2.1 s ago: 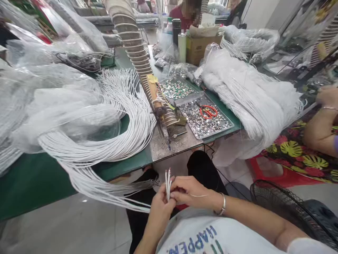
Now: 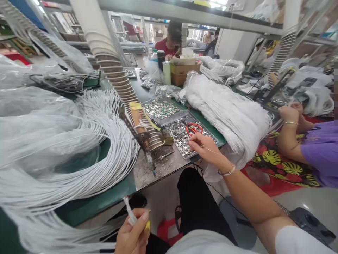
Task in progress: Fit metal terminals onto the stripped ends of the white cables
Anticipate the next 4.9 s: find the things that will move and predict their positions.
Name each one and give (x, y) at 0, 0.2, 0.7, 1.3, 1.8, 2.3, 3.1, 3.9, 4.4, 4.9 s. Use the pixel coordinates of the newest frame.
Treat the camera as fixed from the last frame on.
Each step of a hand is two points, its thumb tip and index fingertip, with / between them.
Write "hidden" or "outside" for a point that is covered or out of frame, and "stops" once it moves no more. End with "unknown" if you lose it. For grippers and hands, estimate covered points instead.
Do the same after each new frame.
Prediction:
bunch of white cables: hidden (141, 212) (146, 222) (137, 214) (140, 190) (137, 185) (139, 189) (140, 191) (138, 186) (138, 187)
thin solder wire: (210, 150) (202, 192) (189, 217) (192, 216) (184, 208) (182, 203) (182, 209) (182, 205) stops
small metal terminal: (189, 141) (176, 188) (165, 219) (160, 203) (160, 182) (157, 179) (158, 184) (159, 181) stops
right hand: (189, 144)/(188, 146) (178, 188)/(180, 189) (166, 225)/(167, 224) (172, 206)/(167, 204) (168, 192)/(169, 198) (165, 186)/(166, 192) (167, 194)/(166, 199) (166, 189)/(165, 193) (164, 184)/(163, 189) (165, 186)/(164, 191)

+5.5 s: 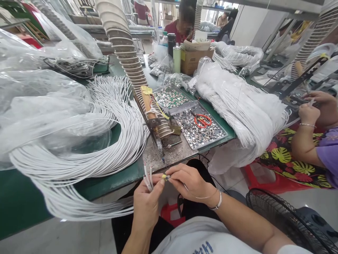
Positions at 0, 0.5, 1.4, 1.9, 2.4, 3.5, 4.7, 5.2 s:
bunch of white cables: (149, 182) (153, 187) (150, 171) (149, 166) (149, 169) (165, 207) hidden hidden
thin solder wire: (190, 193) (201, 204) (189, 190) (188, 185) (188, 186) (199, 198) (204, 190) (208, 144)
small metal terminal: (167, 176) (169, 188) (166, 167) (165, 161) (165, 164) hidden hidden hidden
left hand: (163, 179)/(161, 182) (165, 190)/(163, 197) (163, 170)/(160, 171) (162, 164)/(159, 165) (162, 168)/(160, 169) (169, 209)/(174, 215) unknown
right hand: (172, 181)/(171, 184) (173, 192)/(173, 195) (172, 175)/(172, 178) (170, 168)/(170, 171) (171, 170)/(170, 173) (172, 198)/(172, 200) (182, 186)/(181, 186) (193, 135)/(193, 137)

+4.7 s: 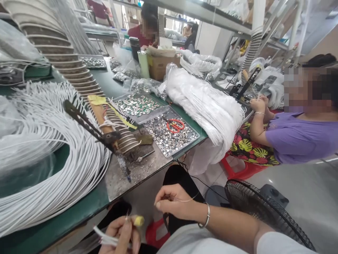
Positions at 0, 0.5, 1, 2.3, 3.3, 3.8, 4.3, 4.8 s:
bunch of white cables: hidden hidden (122, 226) (113, 222) (104, 203) (109, 206) (109, 203) (105, 200)
thin solder wire: (182, 201) (183, 150) (187, 159) (170, 211) (161, 203) (162, 209) (161, 205) (159, 200)
small metal terminal: hidden (165, 142) (164, 159) (141, 200) (134, 183) (136, 190) (135, 186) (133, 182)
right hand: (158, 204)/(158, 204) (166, 143)/(167, 146) (164, 160)/(164, 161) (150, 205)/(150, 206) (140, 188)/(141, 193) (142, 197)/(142, 200) (141, 193)/(141, 196) (138, 187)/(138, 191)

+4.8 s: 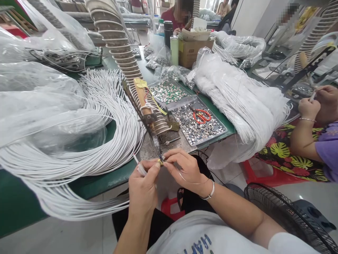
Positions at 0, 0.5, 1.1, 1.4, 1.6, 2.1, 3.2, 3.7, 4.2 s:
bunch of white cables: (141, 169) (142, 171) (155, 187) (159, 200) (167, 201) (165, 201) (158, 191) (152, 190) (146, 188)
thin solder wire: (185, 180) (184, 183) (194, 187) (201, 195) (192, 203) (202, 197) (199, 196) (218, 144) (211, 135)
small metal terminal: (163, 159) (162, 162) (174, 177) hidden hidden hidden hidden hidden hidden
small metal terminal: hidden hidden hidden hidden hidden hidden hidden (200, 129) (196, 122)
left hand: (160, 163)/(155, 169) (160, 167)/(155, 172) (163, 184)/(166, 181) (167, 196)/(169, 194) (173, 199)/(176, 200) (174, 202)/(175, 210) (166, 191)/(164, 190) unknown
right hand: (167, 164)/(167, 168) (167, 167)/(166, 171) (178, 177)/(181, 180) (186, 188)/(180, 191) (169, 204)/(167, 206) (175, 203)/(177, 202) (176, 194)/(169, 180) (200, 131)/(197, 132) (198, 124)/(196, 128)

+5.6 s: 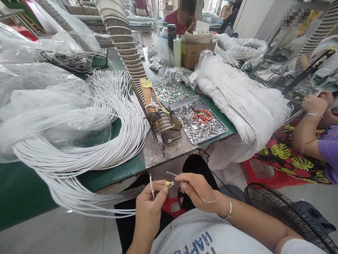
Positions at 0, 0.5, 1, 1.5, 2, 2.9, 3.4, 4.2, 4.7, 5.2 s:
bunch of white cables: (152, 189) (148, 171) (146, 163) (147, 164) (147, 161) (145, 159) (148, 163) (147, 160) stops
thin solder wire: (202, 199) (198, 191) (195, 179) (195, 179) (194, 179) (194, 174) (195, 177) (193, 173) stops
small metal terminal: (172, 183) (167, 165) (165, 157) stops
left hand: (166, 186)/(165, 193) (161, 169)/(159, 175) (160, 159)/(157, 166) (161, 162)/(157, 167) (163, 161)/(158, 166) (163, 159)/(156, 163) (163, 162)/(159, 168) stops
right hand: (183, 187)/(174, 183) (179, 180)/(181, 184) (177, 168)/(178, 174) (177, 170)/(179, 174) (176, 171)/(178, 174) (175, 166)/(176, 170) stops

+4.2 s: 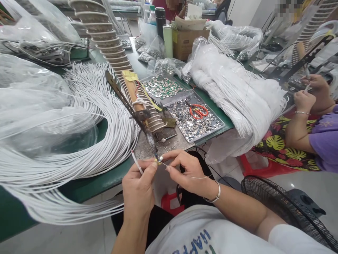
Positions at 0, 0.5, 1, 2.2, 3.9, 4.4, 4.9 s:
bunch of white cables: (138, 164) (139, 166) (138, 166) (167, 199) (142, 188) (150, 194) (150, 195)
thin solder wire: (190, 176) (191, 177) (190, 177) (199, 201) (200, 134) (193, 189) (193, 189)
small metal terminal: hidden hidden hidden hidden (187, 132) (166, 191) (167, 193)
left hand: (155, 163)/(151, 169) (156, 164)/(152, 170) (155, 163)/(152, 169) (168, 203)/(170, 214) (154, 188)/(155, 187) (164, 194)/(162, 197) (164, 194)/(162, 200)
right hand: (170, 169)/(173, 175) (170, 172)/(173, 176) (170, 170)/(172, 174) (174, 205)/(175, 207) (187, 133)/(186, 135) (168, 195)/(167, 192) (169, 196)/(167, 194)

